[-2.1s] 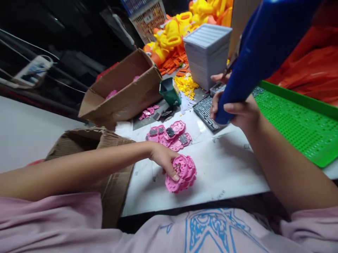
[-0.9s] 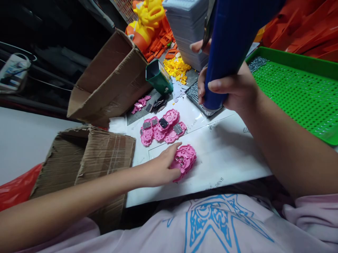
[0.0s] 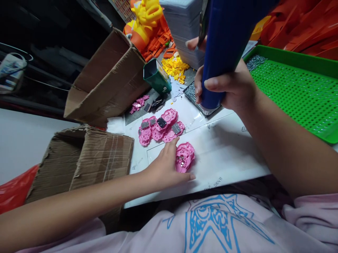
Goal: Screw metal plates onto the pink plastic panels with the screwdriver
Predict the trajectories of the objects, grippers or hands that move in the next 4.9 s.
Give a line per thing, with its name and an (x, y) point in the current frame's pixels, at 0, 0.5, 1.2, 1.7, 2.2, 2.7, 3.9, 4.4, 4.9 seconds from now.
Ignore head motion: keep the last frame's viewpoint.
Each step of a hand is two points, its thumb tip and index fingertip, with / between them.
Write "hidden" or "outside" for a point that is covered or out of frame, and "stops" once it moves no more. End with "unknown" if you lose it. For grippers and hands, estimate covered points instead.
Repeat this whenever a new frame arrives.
blue electric screwdriver: (229, 44) (224, 53) (223, 54) (227, 43) (225, 46) (234, 30) (229, 56) (218, 80) (218, 63)
pink plastic panel: (184, 156) (186, 154) (170, 148) (206, 132) (221, 166) (210, 152) (191, 116) stops
left hand: (193, 176)/(177, 138) (187, 172)/(183, 142) (174, 162)/(169, 137) (207, 154)/(208, 122) (214, 183)/(220, 151) (218, 171)/(211, 138) unknown
right hand: (202, 87)/(188, 53) (204, 84)/(195, 47) (204, 82)/(193, 46) (203, 83)/(207, 60) (204, 82)/(204, 57) (204, 82)/(206, 63) (212, 77)/(204, 48) (209, 73)/(218, 84) (210, 76)/(204, 55)

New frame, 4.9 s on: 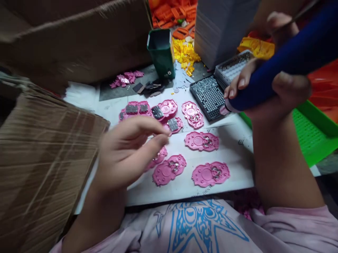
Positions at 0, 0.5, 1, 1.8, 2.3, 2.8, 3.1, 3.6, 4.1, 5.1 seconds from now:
blue electric screwdriver: (285, 67) (295, 50) (321, 34) outside outside hidden hidden (330, 25) hidden outside
dark square metal plate: hidden hidden hidden (153, 84) (172, 97) (205, 141) (206, 138) (207, 138) stops
left hand: (163, 129)/(170, 129) (151, 90)/(150, 87) (156, 89)/(160, 88) (156, 82)/(151, 77) (169, 95)/(165, 92) (201, 136)/(205, 138) (204, 136)/(202, 140) (155, 165)/(160, 144) (164, 168)/(170, 150) (209, 147)/(206, 144)
right hand: (263, 79)/(270, 49) (271, 79)/(269, 26) (277, 77)/(282, 16) (274, 77)/(270, 23) (276, 74)/(271, 26) (267, 79)/(254, 67) (275, 72)/(257, 44) (269, 74)/(266, 27) (267, 80)/(252, 45) (264, 81)/(251, 43)

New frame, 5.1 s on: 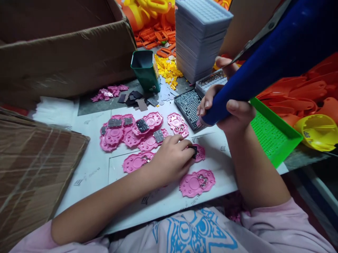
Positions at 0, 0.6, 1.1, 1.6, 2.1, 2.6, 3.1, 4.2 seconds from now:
blue electric screwdriver: (272, 60) (252, 80) (223, 101) (218, 102) (217, 106) (217, 107) (223, 102) hidden
right hand: (226, 104)/(214, 74) (225, 102)/(221, 61) (230, 75)/(218, 107) (233, 85)/(220, 107) (223, 93)/(216, 110) (226, 104)/(215, 109) (213, 70)/(214, 103) unknown

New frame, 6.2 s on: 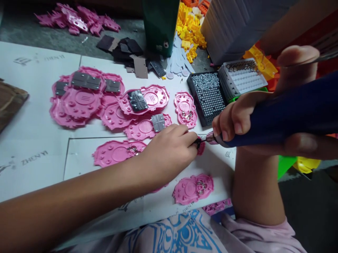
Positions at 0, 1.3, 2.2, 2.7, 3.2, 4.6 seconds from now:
blue electric screwdriver: (283, 116) hidden (285, 129) (272, 124) hidden (309, 87)
left hand: (194, 149)/(190, 150) (195, 153)/(188, 155) (192, 151)/(187, 154) (189, 149)/(188, 153) (191, 151)/(190, 153) (186, 151)/(184, 156)

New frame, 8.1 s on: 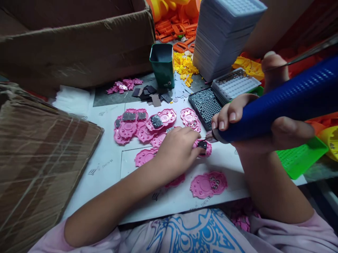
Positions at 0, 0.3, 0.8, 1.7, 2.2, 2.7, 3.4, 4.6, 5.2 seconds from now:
blue electric screwdriver: (280, 104) (266, 103) (235, 114) (221, 123) (223, 133) (250, 107) (287, 71) (229, 109) (224, 112)
dark square metal plate: (202, 146) (202, 147) (202, 148) (203, 148) (202, 150) (203, 149) (205, 154) (204, 148) (204, 147)
left hand: (200, 149)/(198, 143) (204, 156)/(198, 145) (201, 154)/(199, 150) (195, 153)/(198, 151) (196, 156)/(197, 152) (199, 156)/(198, 151) (198, 158)/(200, 151) (195, 155)/(196, 148) (196, 155)/(196, 148)
right hand: (286, 119)/(268, 60) (275, 116)/(257, 65) (273, 127)/(225, 86) (262, 134)/(220, 119) (209, 124)/(221, 156) unknown

